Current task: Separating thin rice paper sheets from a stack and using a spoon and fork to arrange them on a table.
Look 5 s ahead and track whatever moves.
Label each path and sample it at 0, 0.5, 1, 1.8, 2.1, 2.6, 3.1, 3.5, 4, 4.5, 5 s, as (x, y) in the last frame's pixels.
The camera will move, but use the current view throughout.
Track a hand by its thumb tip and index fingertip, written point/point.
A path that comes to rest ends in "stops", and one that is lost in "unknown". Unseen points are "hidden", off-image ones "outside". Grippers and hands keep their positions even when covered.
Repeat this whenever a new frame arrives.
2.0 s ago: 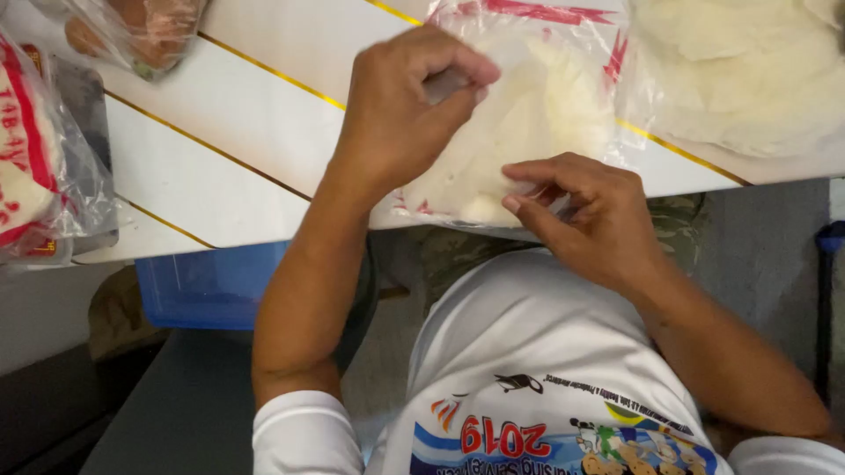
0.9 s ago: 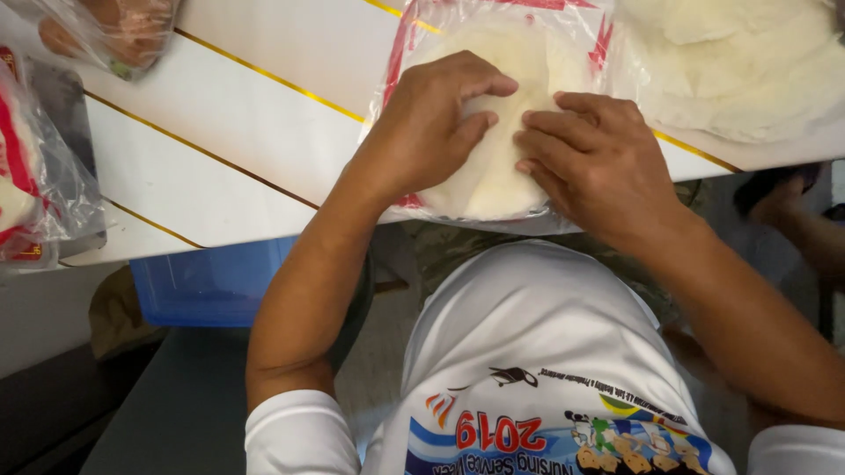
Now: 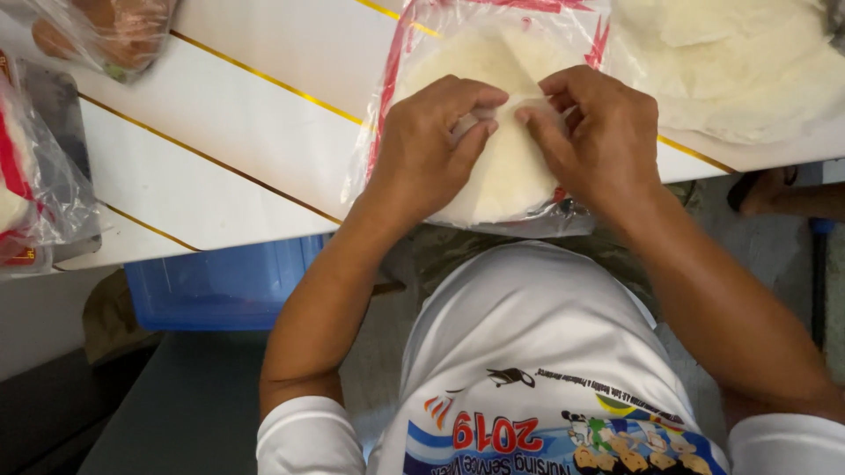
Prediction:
thin translucent rice paper sheet: (491, 119) (489, 120) (492, 128) (499, 125) (499, 126) (498, 135) (494, 134) (492, 124) (484, 129) stops
left hand: (486, 125)/(500, 99) (499, 110)/(487, 114) (463, 116)/(465, 109) (508, 119)/(523, 74) (514, 102)/(503, 84) (481, 89)/(471, 104) (479, 104)/(473, 116) (495, 124)/(489, 125) (458, 95)/(454, 112) (456, 89)/(454, 89) (440, 84)/(438, 90)
right hand: (529, 113)/(542, 96) (533, 102)/(543, 108) (544, 105)/(548, 103) (532, 87)/(535, 102) (524, 87)/(524, 105) (543, 81)/(543, 95) (522, 96)/(529, 87) (512, 83)/(514, 84) (523, 67)/(529, 88) (530, 64)/(538, 80) (537, 59)/(542, 80)

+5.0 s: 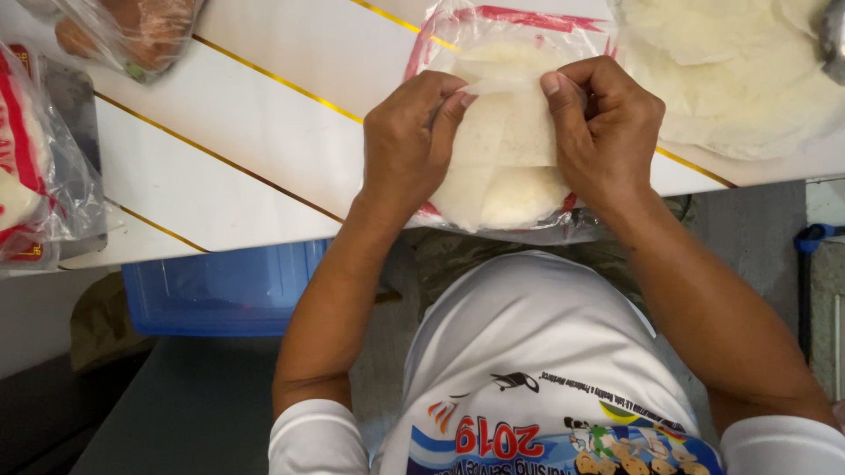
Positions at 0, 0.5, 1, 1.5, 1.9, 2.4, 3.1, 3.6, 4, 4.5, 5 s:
thin translucent rice paper sheet: (500, 135) (498, 135) (509, 132) (503, 127) (496, 129) (503, 132) (504, 129) (499, 130) (509, 130) (511, 123) (520, 128)
left hand: (464, 92)/(460, 98) (456, 90)/(450, 105) (496, 92)/(481, 109) (488, 88)/(466, 117) (487, 89)/(464, 104) (482, 72)/(470, 84) (468, 76)/(460, 87) (457, 80)/(452, 95) (490, 108)/(488, 106) (483, 96)/(487, 85) (510, 72)/(499, 90)
right hand: (554, 72)/(557, 93) (559, 76)/(562, 96) (540, 90)/(542, 86) (522, 75)/(537, 90) (515, 82)/(530, 97) (536, 76)/(545, 86) (554, 72)/(558, 85) (555, 73)/(560, 94) (531, 92)/(544, 76) (543, 70)/(553, 85) (555, 72)/(571, 87)

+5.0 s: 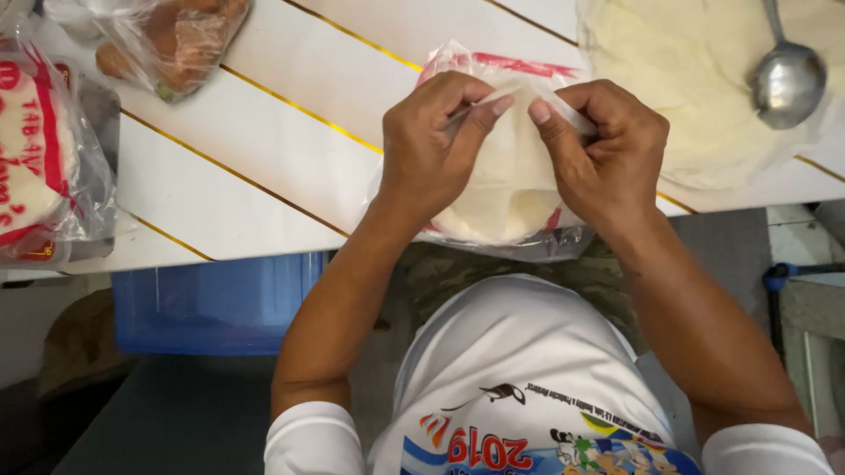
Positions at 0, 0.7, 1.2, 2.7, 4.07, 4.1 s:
left hand: (503, 97)/(493, 112) (459, 96)/(446, 126) (477, 109)/(468, 125) (461, 95)/(456, 123) (464, 84)/(460, 108) (463, 84)/(460, 106)
right hand: (539, 102)/(552, 115) (550, 94)/(554, 113) (524, 119)/(535, 114) (585, 78)/(581, 107) (575, 82)/(577, 118) (577, 81)/(580, 119)

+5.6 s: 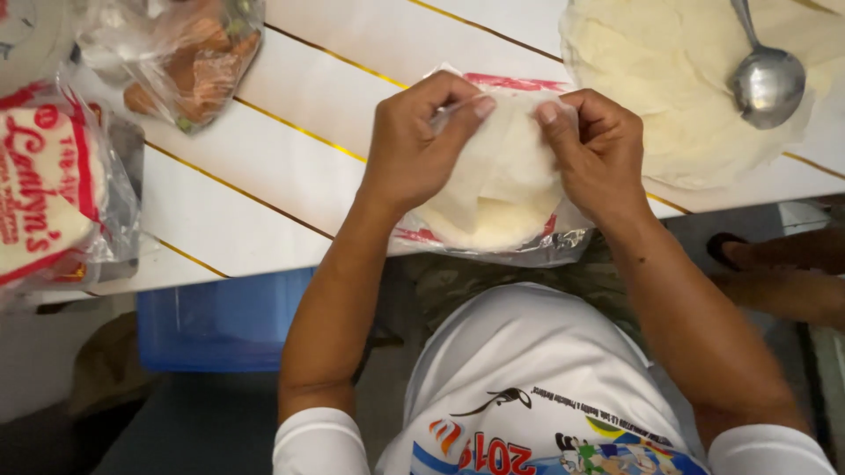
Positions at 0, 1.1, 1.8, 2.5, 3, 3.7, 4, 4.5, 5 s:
thin translucent rice paper sheet: (502, 152) (527, 131) (519, 135) (517, 128) (506, 135) (497, 140) (493, 141) (489, 141) (486, 141)
left hand: (487, 101)/(476, 120) (476, 93)/(470, 119) (456, 105)/(456, 123) (471, 90)/(470, 107) (445, 99)/(444, 121) (432, 111)/(434, 128) (426, 112)/(429, 131) (418, 113)/(421, 130) (413, 112)/(416, 129)
right hand: (545, 105)/(548, 129) (593, 89)/(581, 114) (582, 92)/(574, 118) (566, 95)/(567, 114) (572, 83)/(572, 112) (561, 87)/(564, 117) (561, 90)/(563, 117) (559, 92)/(561, 117) (558, 88)/(568, 122)

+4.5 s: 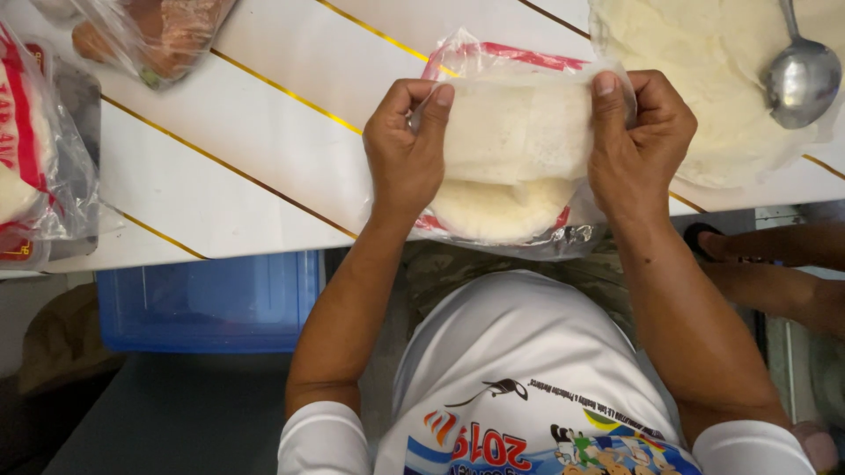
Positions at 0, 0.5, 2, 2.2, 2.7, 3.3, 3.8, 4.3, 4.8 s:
thin translucent rice paper sheet: (519, 125) (515, 126) (541, 101) (551, 109) (564, 185) (556, 211) (539, 213) stops
left hand: (444, 88)/(443, 107) (438, 86)/(438, 105) (459, 74)/(463, 80) (475, 78)/(479, 68) (514, 159)/(498, 156) (497, 179)/(482, 194) (489, 177)/(476, 180) (480, 185)/(474, 189) (465, 184)/(463, 187)
right hand: (604, 75)/(599, 104) (602, 70)/(605, 109) (633, 69)/(618, 91) (648, 73)/(629, 88) (660, 159)/(640, 165) (646, 170)/(634, 172) (626, 212)/(596, 168) (616, 166)/(624, 184) (626, 162)/(629, 178)

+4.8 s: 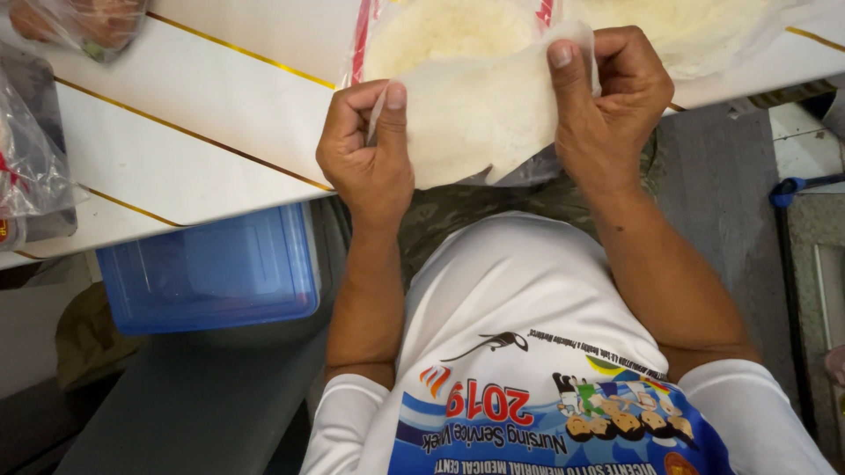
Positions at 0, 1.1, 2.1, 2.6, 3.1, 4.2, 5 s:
thin translucent rice paper sheet: (478, 113) (477, 102) (483, 82) (475, 86) (477, 82) (473, 74) (464, 75)
left hand: (393, 89)/(396, 97) (376, 92)/(381, 99) (398, 72)/(397, 75) (367, 76)/(373, 86) (391, 76)/(390, 71) (370, 65)/(370, 93) (350, 71)/(351, 96)
right hand: (562, 41)/(574, 63) (567, 34)/(577, 59) (555, 40)/(562, 66) (560, 48)/(570, 71) (550, 61)/(559, 84) (564, 30)/(583, 63) (561, 31)/(580, 67)

